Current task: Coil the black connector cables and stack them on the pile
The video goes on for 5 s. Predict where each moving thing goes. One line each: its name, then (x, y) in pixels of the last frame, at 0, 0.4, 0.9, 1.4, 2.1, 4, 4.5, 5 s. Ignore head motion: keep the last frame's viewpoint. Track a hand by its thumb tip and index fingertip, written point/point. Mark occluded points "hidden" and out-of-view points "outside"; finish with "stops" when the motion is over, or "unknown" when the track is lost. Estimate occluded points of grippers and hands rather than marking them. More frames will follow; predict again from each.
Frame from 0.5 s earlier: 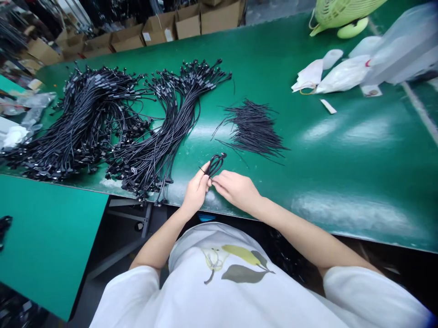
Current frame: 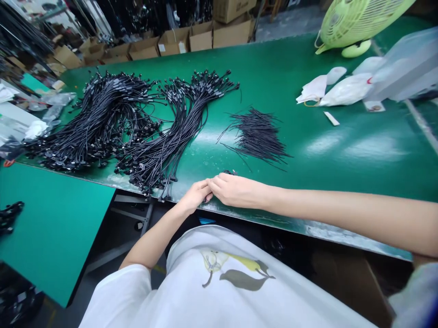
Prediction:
black connector cable: (214, 187) (216, 177) (216, 168) (214, 179) (220, 178) hidden hidden hidden
black connector cable: hidden hidden hidden hidden hidden (230, 121) (257, 133) (235, 144)
left hand: (217, 184)/(214, 192) (215, 185)/(219, 182) (211, 170)/(223, 189) (217, 180)/(216, 168) (225, 177)/(225, 170) (141, 161)/(148, 165) (167, 172)/(168, 178) (161, 161)/(172, 174)
right hand: (218, 190)/(220, 191) (214, 182)/(216, 185) (221, 170)/(223, 181) (220, 172)/(222, 182) (228, 184)/(227, 179) unknown

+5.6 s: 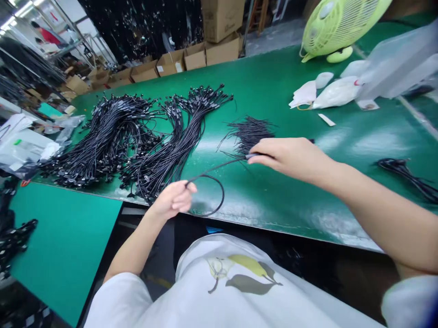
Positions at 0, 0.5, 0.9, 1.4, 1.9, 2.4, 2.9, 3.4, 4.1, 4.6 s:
black connector cable: (214, 177) (209, 182) (213, 177) (215, 185) (223, 196) (228, 194) (233, 210) (228, 199) (232, 190) (230, 187)
black twist tie: hidden hidden hidden hidden hidden hidden hidden hidden (279, 149) (227, 192)
left hand: (184, 183)/(193, 191) (195, 175)/(202, 173) (208, 179)/(215, 186) (213, 191)/(219, 197) (222, 197)/(227, 212) (228, 193)/(230, 204) (234, 212)/(232, 220) (230, 199)/(229, 209) (233, 190)/(235, 197) (225, 192)/(230, 186)
right hand: (250, 157)/(252, 158) (237, 209)/(244, 213) (220, 166)/(221, 174) (222, 176)/(221, 182) (215, 170)/(215, 169) (228, 160)/(224, 167) (234, 214)/(238, 213) (265, 148)/(258, 155) (279, 152)/(276, 154) (233, 198)/(230, 198)

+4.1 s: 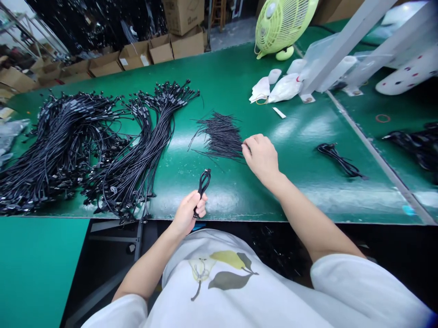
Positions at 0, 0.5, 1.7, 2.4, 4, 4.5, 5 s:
black connector cable: (202, 190) (192, 201) (179, 197) (172, 215) hidden hidden hidden
black connector cable: hidden hidden hidden hidden hidden (142, 154) (171, 213)
black twist tie: (242, 144) (199, 192) hidden (189, 189) hidden hidden hidden
left hand: (202, 191)/(206, 196) (197, 193)/(202, 185) unknown
right hand: (242, 147)/(240, 149) (204, 198)/(203, 198) (197, 179)/(200, 186) (190, 186)/(194, 192) unknown

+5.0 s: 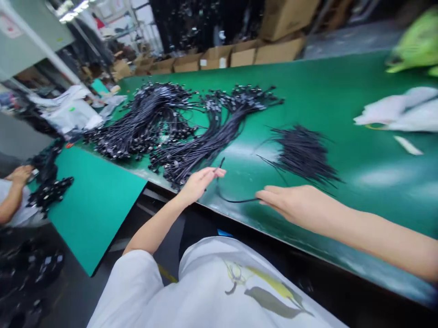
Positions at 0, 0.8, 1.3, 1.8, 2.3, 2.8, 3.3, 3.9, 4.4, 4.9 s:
black connector cable: (234, 200) (232, 157) (252, 188) (260, 193) (275, 212) (290, 208) (275, 219) (265, 214) (272, 216) (265, 187)
left hand: (215, 172)/(222, 176) (196, 167)/(204, 167) (251, 187)/(255, 196) (257, 196)/(256, 203) (272, 209)/(278, 225) (288, 205)/(289, 223) (279, 216)/(272, 222) (266, 215)/(259, 219) (279, 217)/(268, 226) (270, 191)/(266, 199)

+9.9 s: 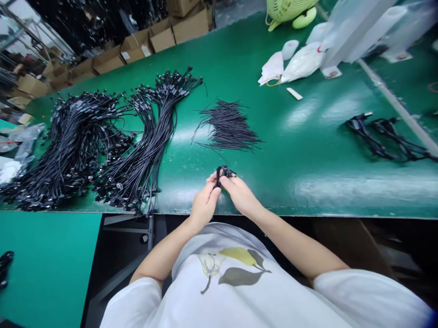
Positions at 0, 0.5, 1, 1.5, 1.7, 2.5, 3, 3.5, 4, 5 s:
black connector cable: (223, 177) (225, 188) (212, 183) (211, 183) (211, 183) (213, 190) (212, 192) (211, 192) (210, 195) (210, 191)
right hand: (221, 175)/(210, 176) (220, 177)/(215, 187) (210, 197)/(206, 177) (210, 192)/(215, 182) (209, 192)/(219, 185) (213, 198)/(223, 191) (214, 200)/(222, 195) (213, 199)/(220, 196) (212, 202)/(220, 199) (211, 194)/(213, 190)

